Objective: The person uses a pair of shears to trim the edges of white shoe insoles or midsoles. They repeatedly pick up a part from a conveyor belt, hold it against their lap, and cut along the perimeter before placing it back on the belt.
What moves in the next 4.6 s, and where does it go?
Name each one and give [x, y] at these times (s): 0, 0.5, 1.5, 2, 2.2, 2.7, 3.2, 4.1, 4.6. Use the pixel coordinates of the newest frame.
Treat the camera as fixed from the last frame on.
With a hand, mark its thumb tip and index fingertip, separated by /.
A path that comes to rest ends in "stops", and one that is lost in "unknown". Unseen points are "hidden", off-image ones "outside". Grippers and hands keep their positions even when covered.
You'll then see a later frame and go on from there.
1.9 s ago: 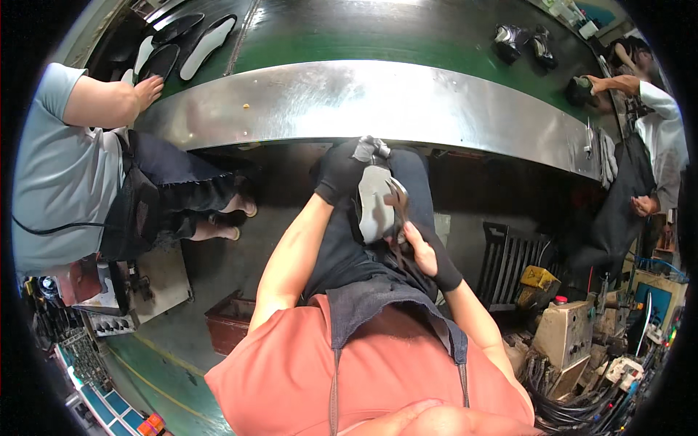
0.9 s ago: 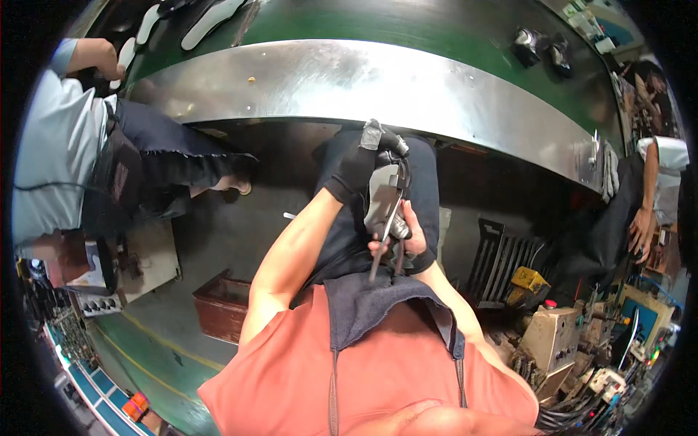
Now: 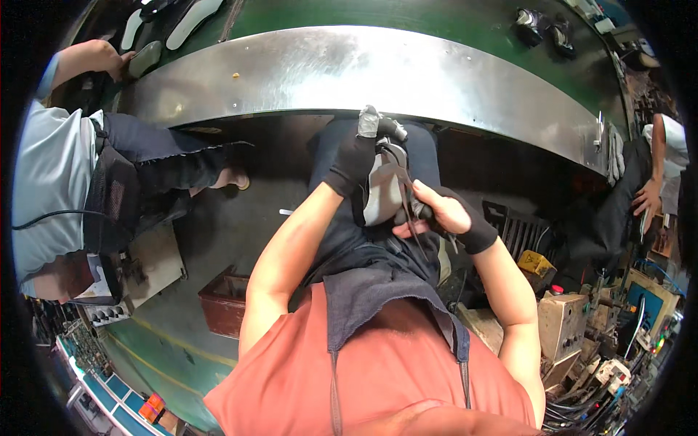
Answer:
metal shoe pliers (shears): [401, 174] [382, 175] [388, 205] [399, 197] [403, 194] [414, 186] [412, 193] [420, 184] [414, 234]
black shoe with white insole: [383, 183] [375, 183] [376, 190] [372, 256] [378, 253] [391, 193] [393, 185] [395, 176] [398, 191]
left hand: [369, 111]/[400, 136] [360, 122]/[384, 126] [352, 148]/[386, 143] [352, 235]/[383, 231] [354, 215]/[379, 205] [378, 174]/[356, 153] [394, 214]/[361, 184] [391, 178]/[364, 152] [373, 225]/[372, 216]
right hand: [418, 180]/[393, 201] [387, 200]/[384, 208] [388, 230]/[384, 225] [408, 294]/[413, 276] [409, 286]/[412, 273] [421, 186]/[410, 214] [419, 205]/[424, 217] [439, 195]/[461, 186] [421, 248]/[427, 252]

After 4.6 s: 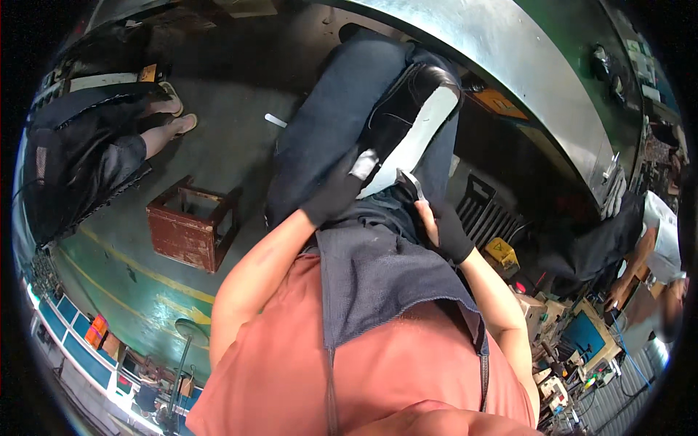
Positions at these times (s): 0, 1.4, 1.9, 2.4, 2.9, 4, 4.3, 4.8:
metal shoe pliers (shears): [413, 187] [444, 165] [409, 144] [378, 187] [423, 130] [432, 174] [456, 154] [432, 175]
black shoe with white insole: [412, 133] [397, 113] [388, 102] [377, 97] [393, 113] [391, 114] [397, 114] [383, 119]
left hand: [372, 162]/[370, 152] [385, 145]/[374, 109] [379, 131]/[373, 104] [377, 127]/[366, 92] [375, 84]/[396, 93] [393, 113]/[391, 93] [423, 117]/[418, 99] [408, 157]/[401, 101]
right hand: [418, 206]/[420, 211] [449, 188]/[447, 198] [426, 154]/[446, 141] [393, 196]/[415, 187] [441, 150]/[452, 166] [439, 195]/[439, 198] [458, 190]/[450, 190] [431, 192]/[406, 205]

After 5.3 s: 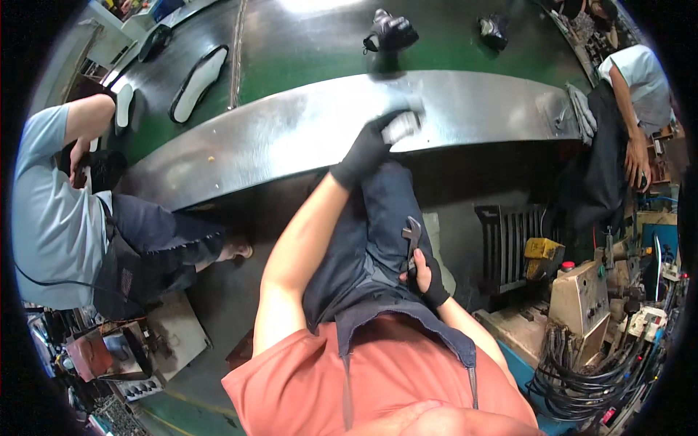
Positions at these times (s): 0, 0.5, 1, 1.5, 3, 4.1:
metal shoe pliers (shears): [412, 237] [419, 236] [418, 244] [408, 233] [380, 212] [363, 206]
black shoe with white insole: [200, 84] [200, 84] [204, 75] [226, 101] [364, 228] [349, 216]
left hand: [411, 131]/[414, 111] [241, 113]/[224, 104] [221, 93]/[191, 100] [199, 142]/[202, 129] [329, 159]/[366, 176] [324, 159]/[346, 171]
right hand: [418, 250]/[408, 268] [422, 249]/[413, 264] [421, 253]/[412, 266] [414, 246]/[398, 258] [389, 213]/[385, 235] [374, 213]/[357, 228]

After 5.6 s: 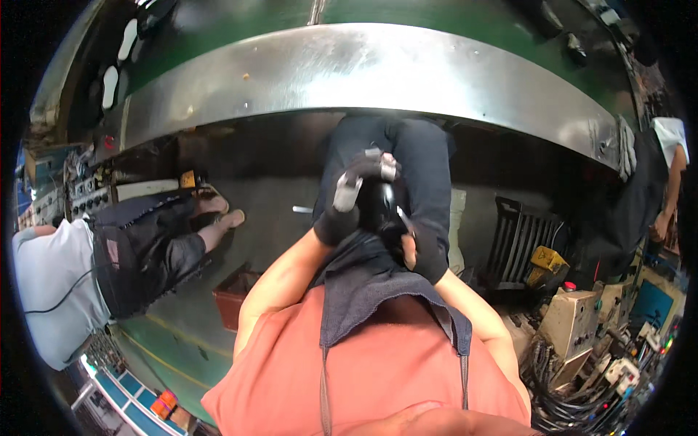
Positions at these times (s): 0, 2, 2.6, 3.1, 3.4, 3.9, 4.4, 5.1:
metal shoe pliers (shears): [405, 220] [420, 201] [417, 196] [412, 214] [424, 244] [403, 231] [405, 244] [445, 214]
black shoe with white insole: [380, 199] [408, 174] [405, 173] [405, 182] [404, 187] [410, 185] [406, 187] [389, 178]
left hand: [358, 178]/[391, 174] [404, 206]/[377, 179] [388, 178]/[371, 158] [403, 229]/[368, 189] [388, 226]/[378, 209] [408, 240]/[376, 199] [398, 242]/[367, 202] [387, 191]/[358, 166]
right hand: [399, 237]/[400, 234] [430, 208]/[440, 213] [433, 199]/[447, 213] [425, 226]/[432, 224] [434, 256]/[440, 259] [422, 251]/[433, 245] [412, 255]/[425, 250] [452, 236]/[453, 246]

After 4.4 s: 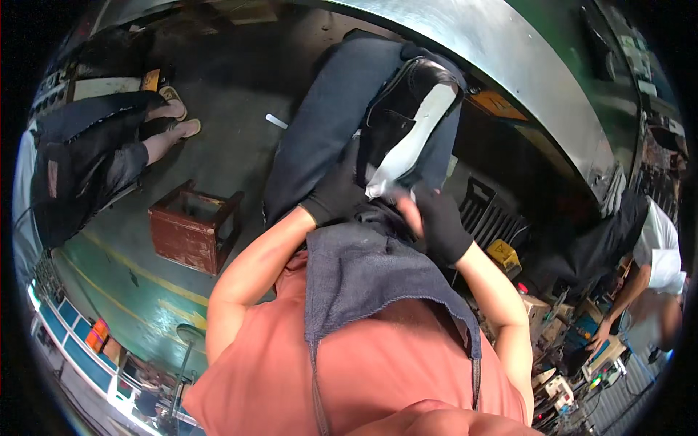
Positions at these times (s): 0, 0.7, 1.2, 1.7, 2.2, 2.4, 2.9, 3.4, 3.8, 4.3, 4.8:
metal shoe pliers (shears): [393, 193] [443, 175] [397, 151] [422, 144] [423, 135] [414, 132] [432, 126] [385, 162] [428, 168] [431, 111] [439, 163]
black shoe with white insole: [410, 129] [401, 108] [403, 107] [389, 95] [392, 106] [403, 111] [404, 109] [400, 110] [393, 114] [400, 117] [431, 73]
left hand: [380, 189]/[358, 130] [396, 123]/[370, 82] [391, 164]/[372, 109] [377, 122]/[364, 92] [372, 88]/[388, 101] [380, 98]/[381, 99] [399, 109]/[392, 80] [401, 150]/[392, 87] [394, 108]/[391, 91] [410, 137]/[399, 91] [483, 50]/[478, 37]
right hand: [400, 209]/[413, 207] [445, 201]/[439, 212] [418, 166]/[438, 159] [445, 160]/[461, 160] [432, 156]/[442, 167] [435, 158]/[455, 166] [450, 146]/[466, 152] [408, 172]/[433, 164] [436, 187]/[441, 195] [443, 144]/[445, 154] [440, 175]/[411, 193]

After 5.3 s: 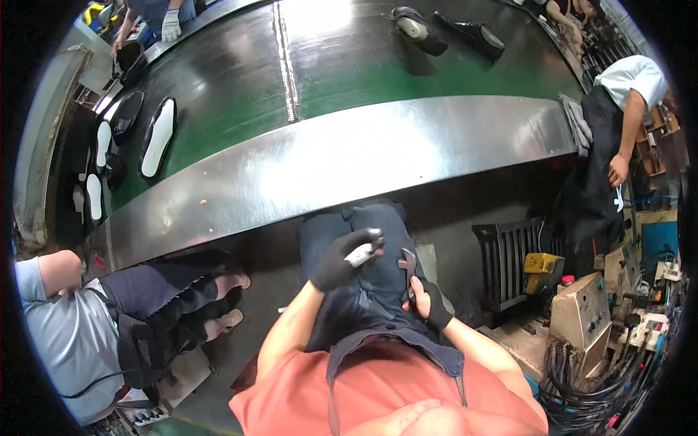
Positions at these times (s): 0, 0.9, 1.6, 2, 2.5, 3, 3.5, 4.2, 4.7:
metal shoe pliers (shears): [408, 267] hidden [413, 262] [399, 277] [356, 271] [366, 266] [361, 270] [355, 268] [358, 287]
black shoe with white insole: [158, 137] [159, 135] [253, 189] [327, 281] [341, 294] [339, 304] [342, 299] [340, 291] [329, 302]
left hand: [370, 253]/[376, 233] [159, 153]/[139, 165] [198, 198]/[196, 173] [323, 250]/[320, 230] [301, 240]/[341, 239] [320, 250]/[345, 248] [326, 240]/[349, 237] [307, 237]/[339, 237] [291, 278]/[333, 266]

